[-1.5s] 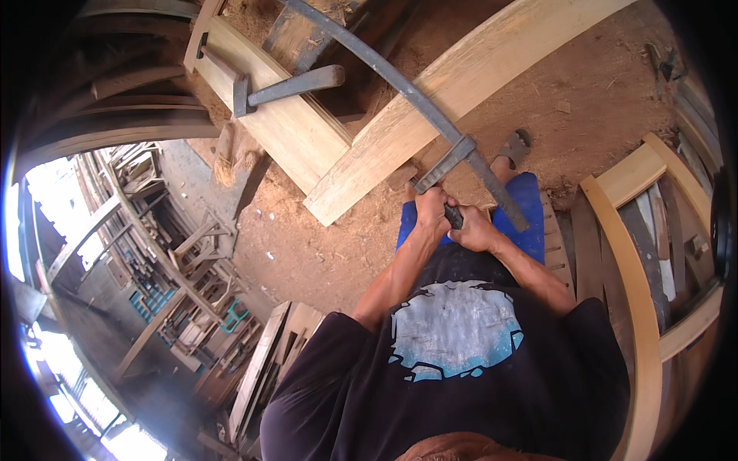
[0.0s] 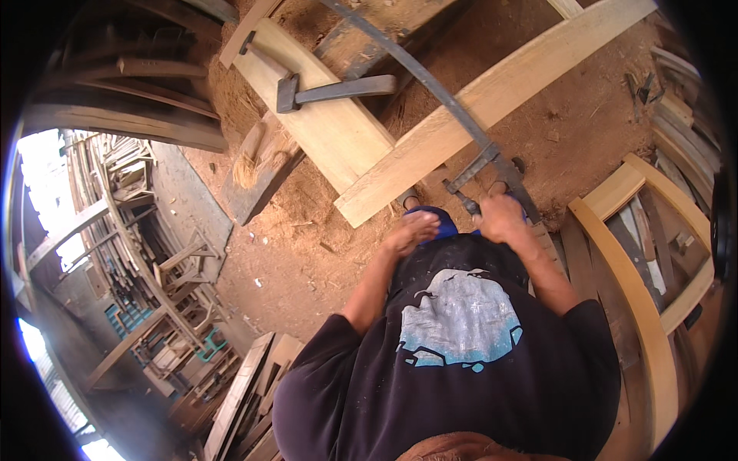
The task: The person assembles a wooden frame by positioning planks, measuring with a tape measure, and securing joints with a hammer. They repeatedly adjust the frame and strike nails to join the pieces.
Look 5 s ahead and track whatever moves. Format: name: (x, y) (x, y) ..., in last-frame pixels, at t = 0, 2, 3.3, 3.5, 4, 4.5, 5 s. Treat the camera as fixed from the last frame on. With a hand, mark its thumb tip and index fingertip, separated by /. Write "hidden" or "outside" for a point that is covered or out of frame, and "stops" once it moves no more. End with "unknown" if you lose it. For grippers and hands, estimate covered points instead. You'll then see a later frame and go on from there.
large dark mallet: (329, 91) (397, 180) (384, 246) (382, 248) (317, 172) (232, 185) (294, 166)
long metal bar clamp: (436, 88) (366, 14) stops
left hand: (427, 212)/(429, 216) (372, 186)/(376, 177) (353, 166)/(368, 174) (355, 169)/(369, 174) (366, 198)/(366, 187) (388, 201)/(386, 188) (392, 192)/(391, 181)
right hand: (477, 218)/(485, 206) (399, 192)/(415, 195) (396, 229)/(389, 238) (393, 234)/(388, 243) (337, 185)/(354, 183) (246, 184)/(244, 169) (309, 170)/(314, 165)

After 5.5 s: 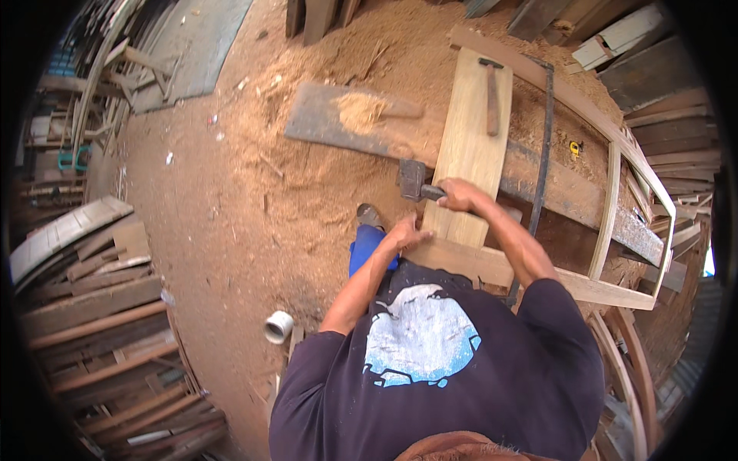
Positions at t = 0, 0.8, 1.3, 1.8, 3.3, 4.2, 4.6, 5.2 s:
large dark mallet: (436, 192) (421, 106) (444, 111) (473, 174) (558, 209) stops
small wooden-handled hammer: (491, 97) (491, 97) (491, 97) (491, 97) (491, 113) (455, 260) (453, 252) (446, 254)
left hand: (430, 235)/(421, 219) (431, 250)/(423, 231) (431, 253)/(425, 230) (424, 249)/(425, 226) (425, 245)/(413, 218) (429, 236)/(428, 226) stops
right hand: (441, 203)/(443, 195) (420, 107)/(426, 112) (434, 109)/(444, 114) (468, 177)/(457, 175) (487, 139)/(492, 134) (447, 272)/(454, 278) (439, 270)/(446, 277) (437, 271)/(444, 276)

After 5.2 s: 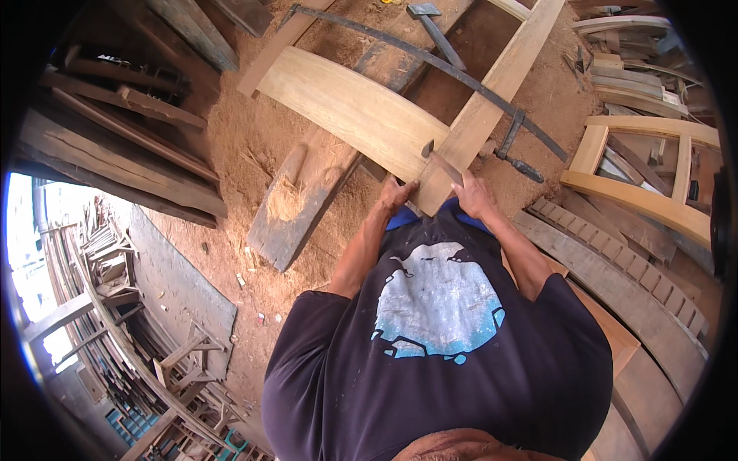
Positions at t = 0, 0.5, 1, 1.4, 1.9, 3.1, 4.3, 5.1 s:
small wooden-handled hammer: (446, 167) (440, 156) (456, 176) (453, 178) (394, 111) (328, 85) (384, 125) (401, 134)
left hand: (418, 181)/(410, 172) (400, 176)/(389, 174) (315, 119)/(305, 131) (268, 98)/(274, 106) (255, 97)/(254, 101) (255, 95)/(260, 100) (352, 131)/(331, 118) (474, 104)/(460, 83)
right hand: (456, 185)/(465, 179) (447, 178)/(455, 170) (505, 179)/(514, 158) (474, 192)/(484, 180) (412, 116)/(409, 103) (356, 102)/(343, 82) (400, 150)/(409, 149) (567, 132)/(563, 127)

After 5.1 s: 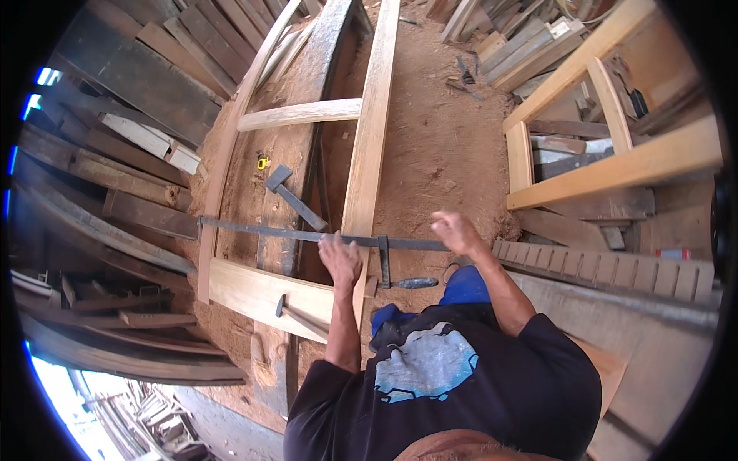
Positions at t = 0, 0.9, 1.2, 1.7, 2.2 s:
left hand: (349, 248)/(329, 237) (366, 228)/(337, 202) (364, 233)/(338, 202) (376, 226)/(347, 208) (469, 146)/(463, 146)
right hand: (430, 229)/(431, 218) (479, 206)/(479, 200) (475, 213)/(475, 209) (508, 141)/(505, 137) (570, 78)/(568, 78)

